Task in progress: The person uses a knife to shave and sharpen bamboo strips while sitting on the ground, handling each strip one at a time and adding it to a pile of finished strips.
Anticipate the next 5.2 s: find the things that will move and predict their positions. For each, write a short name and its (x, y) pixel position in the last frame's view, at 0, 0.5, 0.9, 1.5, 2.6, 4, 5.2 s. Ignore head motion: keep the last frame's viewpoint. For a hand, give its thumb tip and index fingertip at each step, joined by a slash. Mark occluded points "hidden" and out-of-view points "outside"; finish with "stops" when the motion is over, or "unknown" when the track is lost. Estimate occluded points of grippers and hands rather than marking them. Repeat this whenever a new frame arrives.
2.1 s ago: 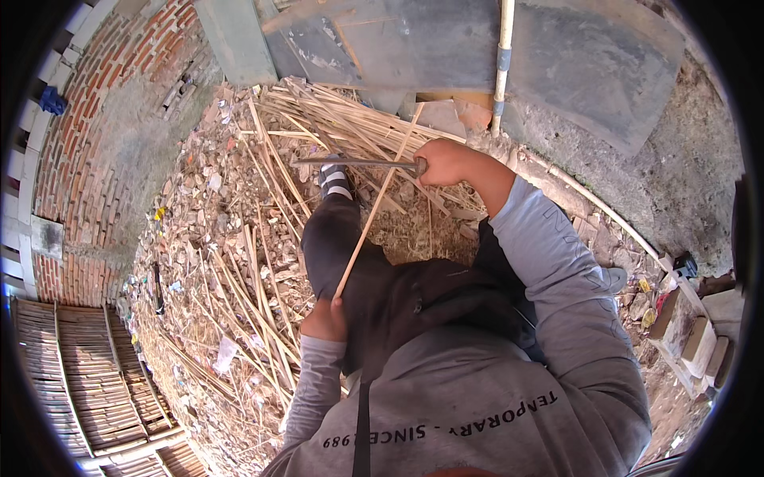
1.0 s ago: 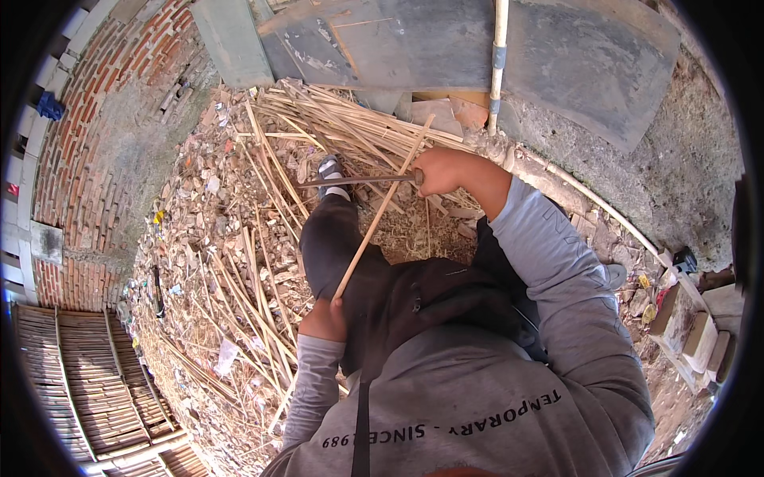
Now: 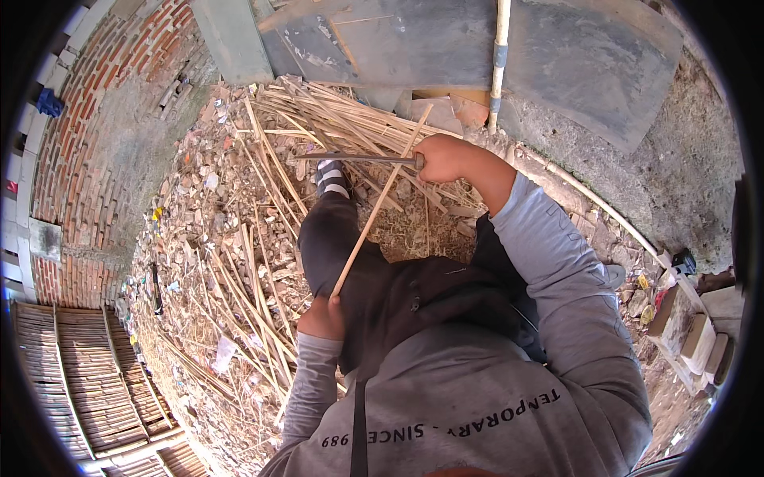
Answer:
long knife: (362, 157) (368, 158) (378, 136) (362, 179) (358, 192) (359, 177) (369, 153)
right hand: (423, 180)/(417, 166) (427, 179)/(427, 168) (433, 170)/(434, 157) (423, 192)/(425, 178) (422, 198)/(426, 180) (420, 192)/(420, 173) (427, 180)/(429, 160)

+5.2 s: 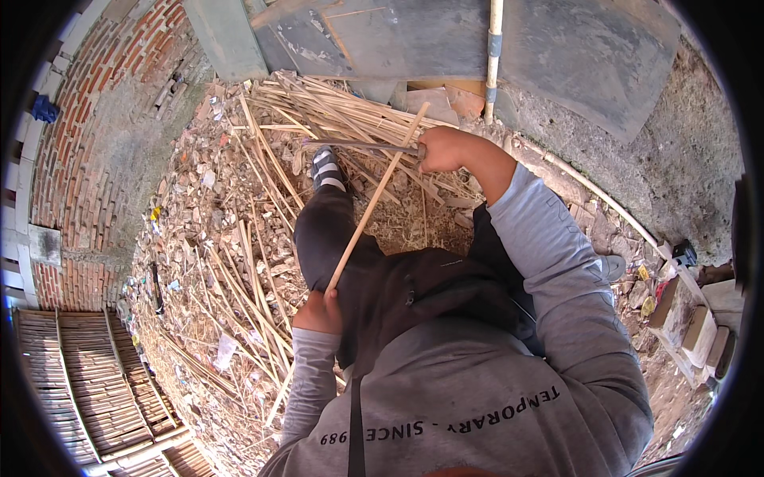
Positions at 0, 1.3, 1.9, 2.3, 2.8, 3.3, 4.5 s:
long knife: (364, 145) (358, 162) (363, 151) (370, 139) (350, 182) (353, 184) (378, 147)
thin bamboo strip: (370, 209) (370, 206) (370, 209) (369, 208) (368, 206) (365, 207) (339, 209)
left hand: (332, 290)/(323, 307) (333, 291)/(325, 306) (333, 290)/(325, 305) (332, 290)/(325, 305) (329, 290)/(324, 306) (327, 294)/(321, 310) (317, 322)/(313, 328)
right hand: (423, 171)/(425, 152) (420, 179)/(418, 161) (425, 175)/(426, 158) (423, 169)/(423, 152) (420, 181)/(417, 166) (421, 183)/(420, 170) (434, 165)/(434, 148)

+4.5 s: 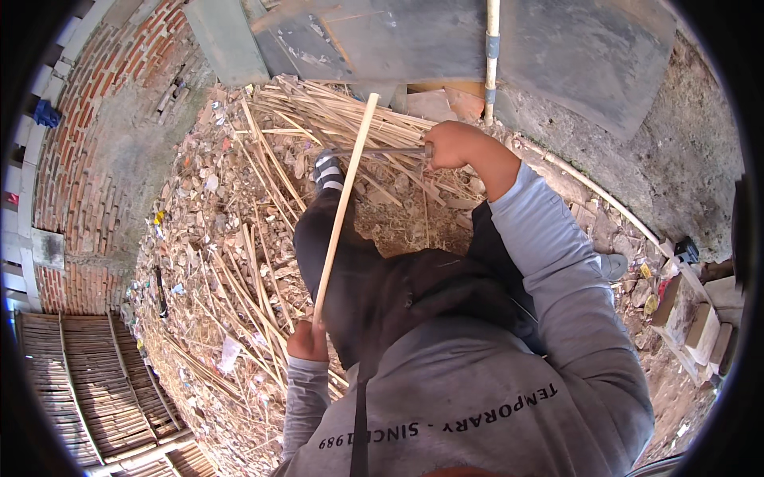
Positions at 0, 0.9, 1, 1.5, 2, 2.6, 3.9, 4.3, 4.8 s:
long knife: (378, 150) (368, 150) (354, 169) (345, 184) (352, 201) (352, 180) (350, 190) (352, 172) (374, 132)
thin bamboo strip: (341, 211) (354, 223) (352, 224) (358, 222) (359, 229) (361, 222) (361, 225) (358, 222) (355, 227)
left hand: (320, 323)/(316, 329) (319, 319)/(322, 326) (320, 318)/(322, 326) (318, 314)/(323, 325) (322, 316)/(323, 326) (324, 314)/(322, 320) stops
right hand: (434, 167)/(433, 150) (419, 174)/(419, 156) (416, 184)/(416, 166) (408, 197)/(406, 177) (411, 198)/(413, 179) (411, 193)/(414, 175) (409, 190)/(414, 173) (410, 182)/(416, 169) (416, 170)/(419, 156)

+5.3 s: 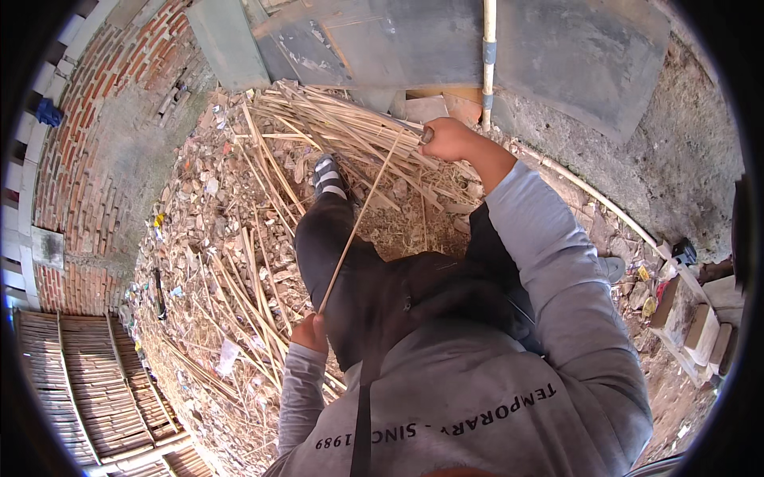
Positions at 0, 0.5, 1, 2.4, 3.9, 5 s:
long knife: (388, 120) (385, 117) (352, 178) (362, 156) (344, 199) (347, 184)
thin bamboo strip: (355, 228) (353, 225) (363, 214) (365, 220) (360, 211) (359, 207)
right hand: (421, 156)/(426, 145) (422, 151)/(428, 141) (411, 185)/(412, 169) (411, 182)/(412, 164) (407, 205)/(406, 186) (411, 199)/(408, 180)

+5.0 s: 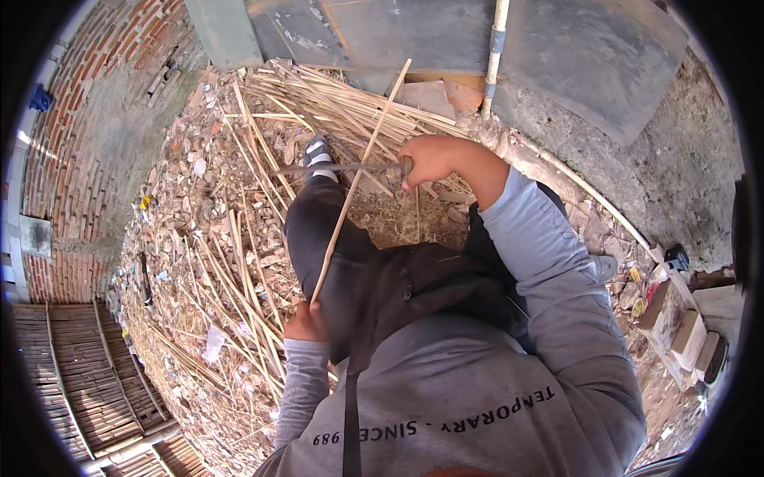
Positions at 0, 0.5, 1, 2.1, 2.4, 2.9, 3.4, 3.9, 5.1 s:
long knife: (341, 167) (351, 162) (353, 159) (358, 135) (355, 135) (352, 144) (344, 161) (341, 177) (349, 152)
right hand: (409, 185)/(406, 165) (419, 182)/(418, 167) (420, 175)/(413, 157) (415, 164)/(418, 146) (413, 167)/(412, 150) (412, 169)/(414, 151) (408, 175)/(410, 157) (407, 181)/(406, 161) (409, 170)/(408, 151)

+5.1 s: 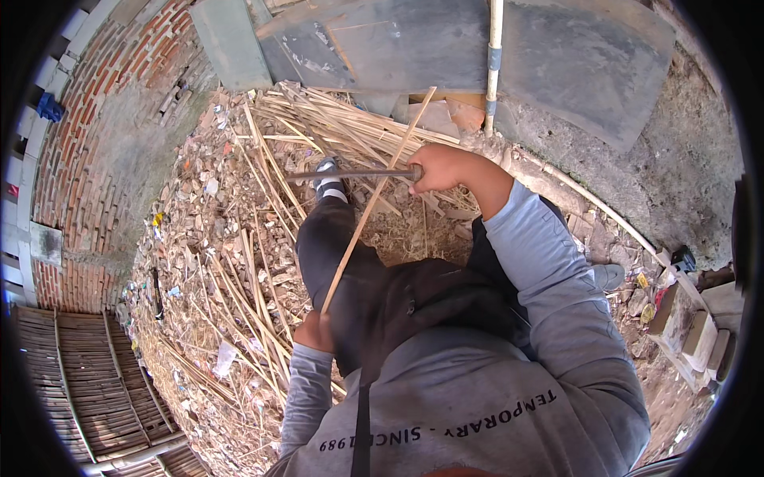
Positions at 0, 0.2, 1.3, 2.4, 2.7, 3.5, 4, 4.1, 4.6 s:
long knife: (357, 173) (376, 132) (374, 135) (346, 191) (363, 149) (354, 168) (358, 162) (354, 165) (354, 173)
right hand: (414, 189)/(414, 171) (419, 169)/(424, 154) (415, 173)/(419, 159) (405, 199)/(405, 184) (415, 178)/(416, 159) (412, 191)/(410, 173) (412, 184)/(412, 165) (412, 188)/(411, 170) (411, 192)/(411, 175)

